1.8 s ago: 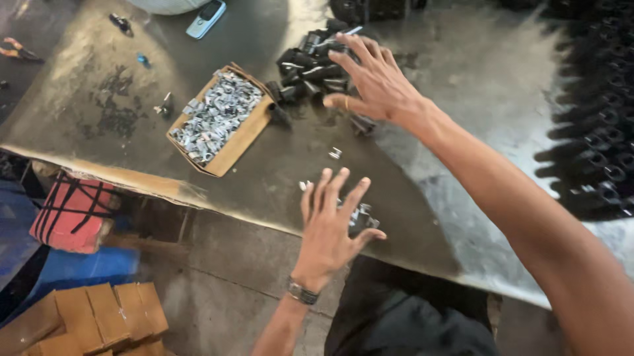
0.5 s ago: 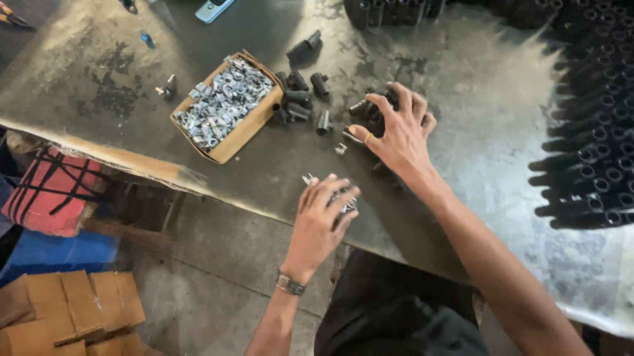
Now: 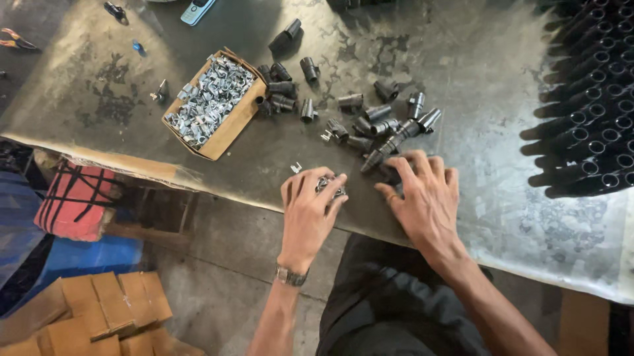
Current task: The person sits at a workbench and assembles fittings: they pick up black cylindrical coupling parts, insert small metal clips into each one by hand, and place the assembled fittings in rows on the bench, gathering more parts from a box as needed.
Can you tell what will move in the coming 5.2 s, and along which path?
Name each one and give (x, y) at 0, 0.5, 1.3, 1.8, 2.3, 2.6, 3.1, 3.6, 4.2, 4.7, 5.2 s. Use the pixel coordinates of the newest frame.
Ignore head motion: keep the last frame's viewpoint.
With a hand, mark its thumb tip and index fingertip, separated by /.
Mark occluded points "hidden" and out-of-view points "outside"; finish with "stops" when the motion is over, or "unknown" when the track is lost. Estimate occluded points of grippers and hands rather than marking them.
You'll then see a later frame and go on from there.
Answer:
black cylindrical coupling: (390, 173) (420, 204) (433, 217) (441, 214) (495, 177) (497, 171) stops
black cylindrical coupling: (372, 159) (372, 159) (372, 159) (372, 159) (372, 159) (372, 159) (412, 202) (423, 223) (426, 225) (438, 215) (468, 191)
small metal clip: hidden (360, 192) (420, 218) hidden hidden hidden hidden hidden hidden hidden hidden
small metal clip: hidden hidden hidden hidden hidden hidden hidden (393, 214) (418, 225) hidden hidden
left hand: (345, 200)/(343, 179) (365, 197)/(366, 182) (420, 227)/(416, 212) (430, 229)/(439, 202) (333, 197)/(329, 181) (346, 203)/(351, 190) (357, 200)/(357, 189) (391, 217)/(394, 202) (419, 236)/(421, 218) (438, 235)/(435, 215) (388, 188)/(383, 173)
right hand: (380, 188)/(391, 161) (413, 215)/(422, 195) (431, 235)/(438, 208) (437, 237)/(440, 209) (488, 196)/(501, 169) (405, 208)/(393, 179) (401, 220)/(414, 196) (422, 244)/(421, 223) (426, 247)/(429, 223) (432, 242)/(454, 214) (431, 205)/(431, 182)

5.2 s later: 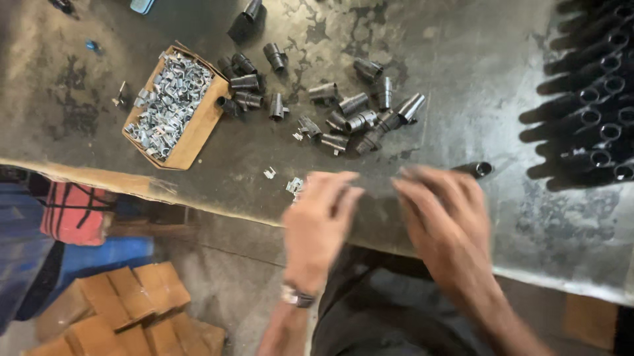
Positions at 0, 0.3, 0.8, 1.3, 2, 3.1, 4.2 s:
black cylindrical coupling: (443, 201) (467, 183) stops
black cylindrical coupling: (369, 141) (361, 138) (388, 215) (387, 225) (435, 183) (447, 179) (447, 179)
black cylindrical coupling: (390, 122) (390, 122) (390, 122) (390, 122) (390, 122) (366, 211) (380, 227)
small metal clip: hidden hidden (355, 211) (379, 227) hidden hidden hidden
small metal clip: hidden hidden hidden hidden hidden (343, 211) (369, 230)
left hand: (358, 190)/(352, 174) (317, 184)/(312, 168) (360, 222)/(353, 192) (385, 236)/(379, 217) (437, 197)/(432, 169) (347, 222)/(334, 202) (374, 239)/(367, 222)
right hand: (408, 205)/(404, 184) (370, 169)/(354, 141) (386, 229)/(387, 205) (397, 235)/(397, 214) (427, 232)/(445, 214) (371, 222)/(372, 195) (377, 236)/(387, 217)

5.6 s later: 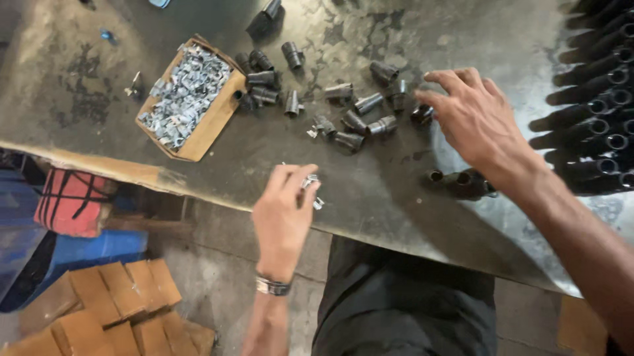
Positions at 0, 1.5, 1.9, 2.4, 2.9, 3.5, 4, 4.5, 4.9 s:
black cylindrical coupling: (423, 113) (397, 238) (400, 240) (403, 238) (403, 235) (415, 209) hidden hidden hidden
black cylindrical coupling: (381, 126) (381, 126) (381, 126) (381, 126) (381, 126) (381, 126) (381, 126) (375, 134) (390, 205)
small metal clip: (310, 181) (378, 233) (390, 239) hidden hidden hidden hidden hidden hidden
left hand: (319, 185)/(315, 167) (376, 240)/(381, 223) (389, 249)/(397, 231) (393, 250)/(406, 229) (399, 250)/(408, 217) (418, 218)/(419, 197) (325, 178)/(324, 162) (328, 188)/(324, 179) (363, 224)/(357, 201)
right hand: (447, 115)/(421, 91) (392, 250)/(402, 225) (396, 253)/(406, 226) (397, 254)/(407, 226) (405, 251)/(410, 227) (425, 241)/(449, 224) (390, 143)/(385, 117) (378, 145)/(377, 121) (400, 217)/(393, 193)

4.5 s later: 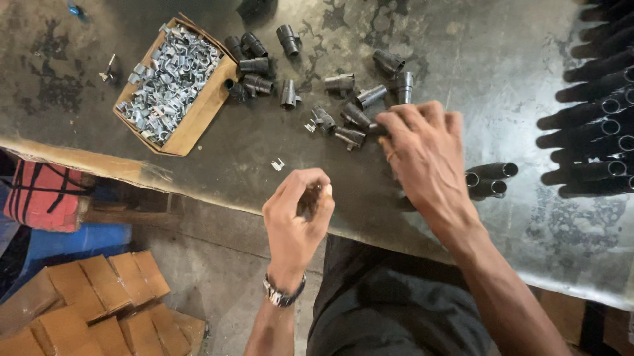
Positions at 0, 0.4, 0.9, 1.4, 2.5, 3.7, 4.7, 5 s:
black cylindrical coupling: (506, 170) (506, 170) (506, 170) (506, 170) (506, 170) (544, 142) outside hidden
black cylindrical coupling: (495, 188) (495, 188) (495, 188) (495, 188) (495, 188) (532, 160) hidden hidden
black cylindrical coupling: (471, 180) (471, 180) (471, 180) (471, 180) (471, 180) (527, 138) hidden hidden
black cylindrical coupling: (439, 177) (439, 177) (439, 177) (439, 177) (453, 168) (489, 135) outside hidden
black cylindrical coupling: hidden hidden (445, 202) (445, 202) (445, 202) (515, 175) hidden hidden
black cylindrical coupling: (379, 129) (399, 208) (389, 221) (385, 225) (446, 187) (482, 152) hidden hidden
small metal clip: hidden (368, 214) (375, 224) (373, 228) hidden hidden hidden hidden
left hand: (328, 185)/(324, 176) (368, 226)/(362, 202) (375, 233)/(374, 213) (377, 240)/(374, 215) (442, 205)/(443, 143) (519, 187)/(455, 109) (588, 37)/outside outside
right hand: (379, 139)/(380, 113) (407, 219)/(398, 192) (399, 228)/(392, 206) (393, 230)/(387, 211) (478, 218)/(511, 183) (528, 219)/(548, 195) (520, 225)/(534, 202) (514, 226)/(530, 202)

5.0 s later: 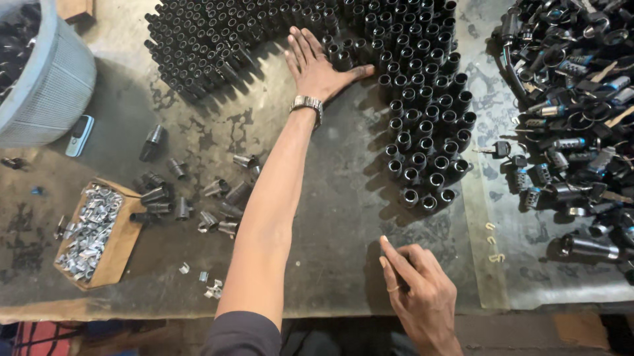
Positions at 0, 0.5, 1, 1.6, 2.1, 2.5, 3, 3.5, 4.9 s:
black cylindrical coupling: (261, 178) (261, 178) (261, 178) (261, 178) (261, 178) (261, 178) (268, 161) (313, 209) (308, 264)
left hand: (387, 61)/(293, 8) (372, 60)/(297, 29) (359, 71)/(338, 64) (348, 67)/(357, 65) (338, 62)/(347, 53) (299, 99)/(310, 74) (210, 195)/(208, 186) (237, 283)/(229, 269) (233, 254)/(232, 245)
right hand: (383, 260)/(382, 237) (383, 260)/(383, 238) (384, 257)/(383, 239) (384, 260)/(382, 242) (385, 258)/(383, 240) (388, 253)/(386, 236) (262, 182)/(275, 153) (315, 222)/(313, 200) (312, 275)/(310, 251)

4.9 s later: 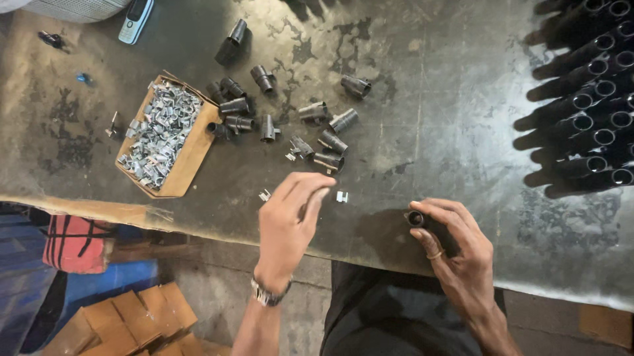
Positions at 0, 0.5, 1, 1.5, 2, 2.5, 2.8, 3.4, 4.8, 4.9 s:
black cylindrical coupling: (417, 219) (410, 222) (402, 226) (414, 211) (434, 167) stops
black cylindrical coupling: (328, 161) (328, 161) (328, 161) (328, 161) (328, 161) (339, 186) (371, 222) (404, 233) (395, 229) (396, 230)
small metal clip: (342, 197) (368, 213) (393, 227) hidden hidden hidden hidden hidden hidden hidden
small metal clip: hidden hidden hidden hidden hidden (303, 198) (320, 206) (368, 227) hidden hidden
left hand: (329, 191)/(330, 181) (368, 222)/(369, 201) (395, 236)/(396, 219) (421, 217)/(419, 196) (314, 206)/(304, 186) (307, 208)/(300, 192) (314, 206)/(307, 192) (378, 233)/(372, 222) (393, 239)/(397, 219) (394, 239)/(399, 218)
right hand: (412, 231)/(418, 205) (406, 235)/(415, 210) (406, 235)/(411, 213) (418, 225)/(446, 194) (384, 224)/(386, 210) (343, 202)/(344, 172) (370, 234)/(378, 207) (403, 245)/(410, 222) stops

